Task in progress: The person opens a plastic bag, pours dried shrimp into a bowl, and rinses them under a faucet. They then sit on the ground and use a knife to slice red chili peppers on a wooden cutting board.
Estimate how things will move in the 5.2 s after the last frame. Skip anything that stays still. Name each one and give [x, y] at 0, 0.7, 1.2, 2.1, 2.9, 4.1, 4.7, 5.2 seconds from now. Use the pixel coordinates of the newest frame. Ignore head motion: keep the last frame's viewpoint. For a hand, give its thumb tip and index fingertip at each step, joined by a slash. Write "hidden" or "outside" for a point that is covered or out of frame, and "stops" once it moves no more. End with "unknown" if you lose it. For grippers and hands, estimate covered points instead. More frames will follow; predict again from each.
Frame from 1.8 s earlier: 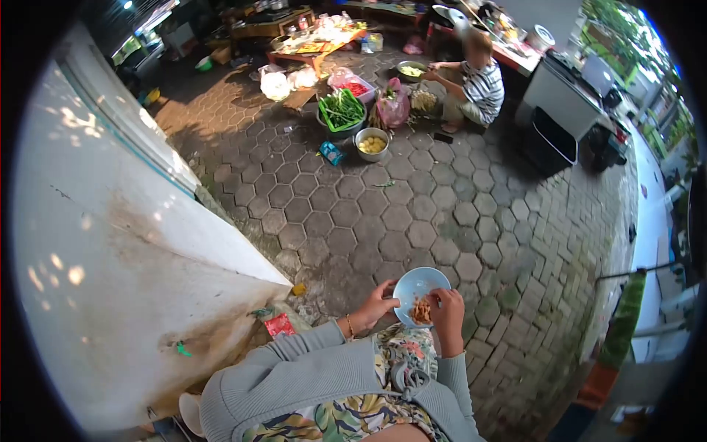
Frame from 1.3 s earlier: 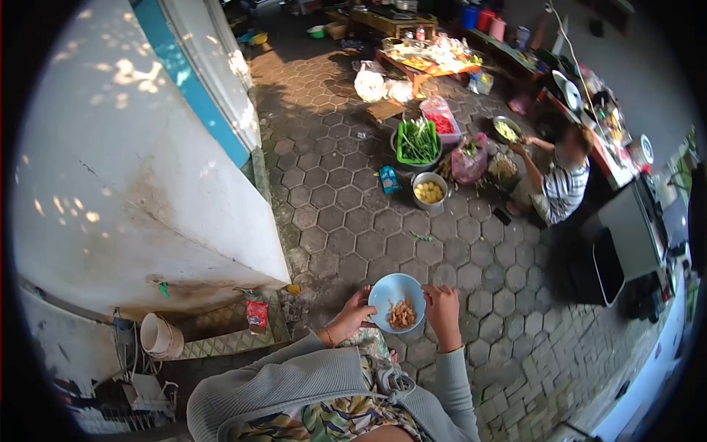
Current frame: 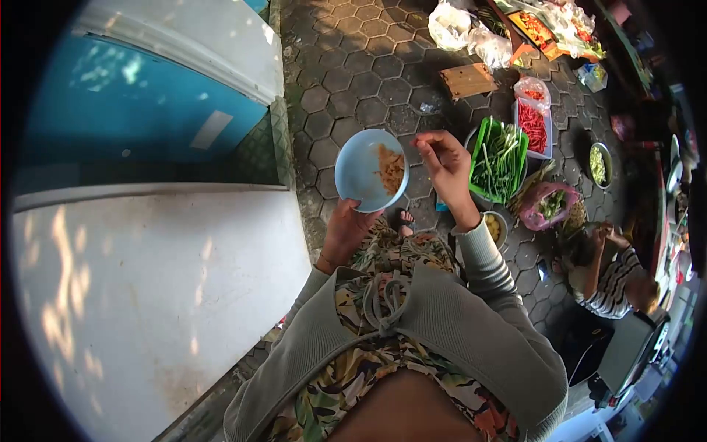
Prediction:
light blue bowl of dried shrimp: [371, 170] [459, 5] outside outside [583, 27] [580, 41] stops
left hand: [357, 200]/[364, 184] [435, 20]/[436, 12] outside outside outside [490, 2]/[487, 5] outside outside
right hand: [420, 145]/[417, 141] [465, 30]/[472, 22] [512, 0]/outside outside [581, 41]/[580, 42] [568, 48]/[570, 49] [542, 24]/[543, 21] [567, 52]/[571, 51]

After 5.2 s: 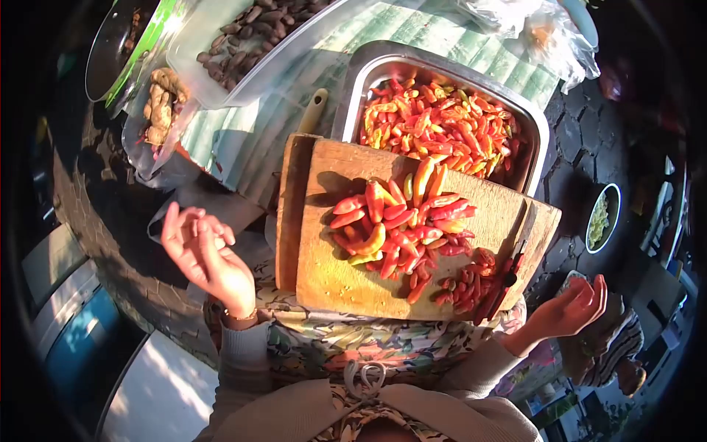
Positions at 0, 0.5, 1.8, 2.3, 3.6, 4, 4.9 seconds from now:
red-handled knife: [509, 269] [509, 269] [439, 328] [425, 321] [422, 320] [427, 346] [437, 337]
left hand: [195, 229]/[170, 208] [257, 309]/[244, 305] [412, 308]/[416, 308] [410, 307]/[415, 308] [409, 304]/[412, 303] [409, 306]/[410, 304] [413, 315]/[413, 312]
right hand: [582, 281]/[599, 276] [521, 305]/[528, 297] [431, 346]/[445, 334] [413, 341]/[439, 323] [411, 342]/[437, 324] [422, 364]/[444, 350] [431, 351]/[447, 337]

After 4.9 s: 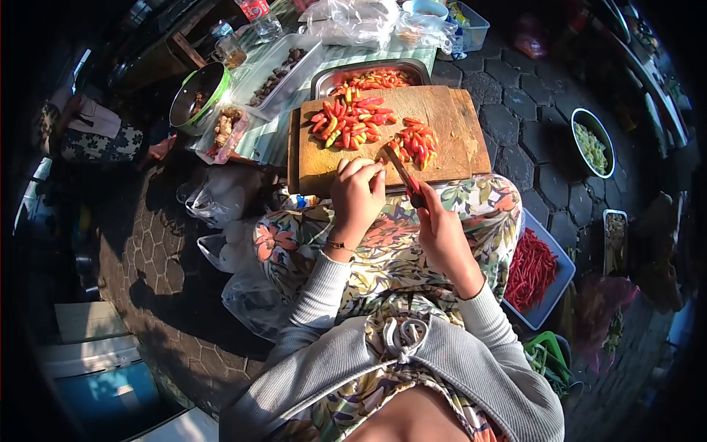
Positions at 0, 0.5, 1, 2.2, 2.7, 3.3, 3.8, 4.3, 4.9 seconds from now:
red-handled knife: [407, 178] [396, 181] [391, 180] [407, 178] [407, 181] [393, 180] [399, 186] [390, 182] [390, 193]
small red chili pepper: hidden hidden hidden [352, 151] [383, 162] [381, 166] [379, 166] [380, 169] hidden
left hand: [380, 170]/[379, 167] [376, 172]/[375, 169] [376, 171]/[375, 170] [349, 158]/[350, 150] [382, 180]/[383, 170] [380, 178]/[380, 172] [375, 177]/[374, 173] [375, 177]/[375, 173] [345, 156]/[343, 149]
right hand: [422, 213]/[422, 183] [413, 218]/[414, 182] [409, 227]/[406, 181] [427, 215]/[425, 180] [428, 224]/[424, 184] [412, 227]/[408, 182] [421, 233]/[416, 185] [408, 232]/[406, 185] [416, 235]/[409, 191]

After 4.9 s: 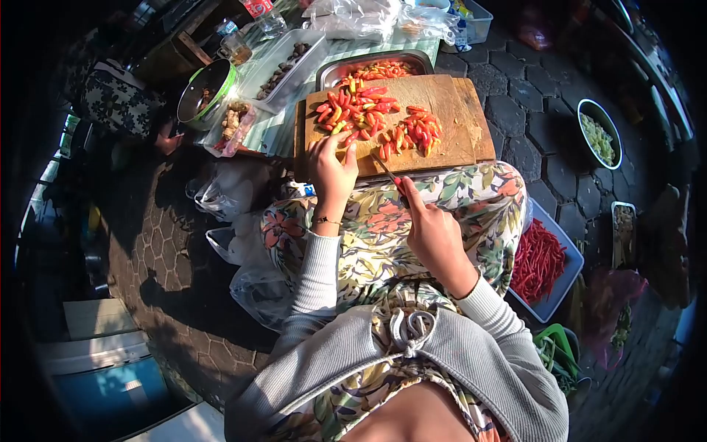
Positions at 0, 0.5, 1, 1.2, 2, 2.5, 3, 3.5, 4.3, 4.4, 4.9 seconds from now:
red-handled knife: [394, 179] [409, 166] [397, 168] [400, 175] [395, 173] [395, 179] [388, 170] [398, 167] [401, 182] [404, 180] [408, 161]
small red chili pepper: [350, 139] [383, 151] [387, 151] [383, 149] [385, 152] hidden hidden hidden hidden hidden hidden
small orange-red chili pepper: hidden hidden hidden hidden hidden hidden [353, 131] [378, 147] [377, 151] [377, 146] hidden
left hand: [350, 144]/[347, 137] [383, 159]/[380, 157] [381, 163]/[381, 159] [380, 161]/[379, 159] [378, 160]/[378, 159] [358, 138]/[366, 133] [357, 139]/[355, 137] [378, 156]/[376, 154] [372, 152]/[371, 149] [369, 146]/[369, 141] [372, 126]/[365, 123]
right hand: [421, 221]/[413, 176] [427, 209]/[424, 167] [415, 214]/[410, 166] [422, 223]/[416, 174] [415, 219]/[410, 173] [423, 222]/[413, 176] [413, 214]/[406, 169] [419, 213]/[416, 166] [423, 228]/[419, 181] [425, 227]/[423, 179] [423, 208]/[423, 162]

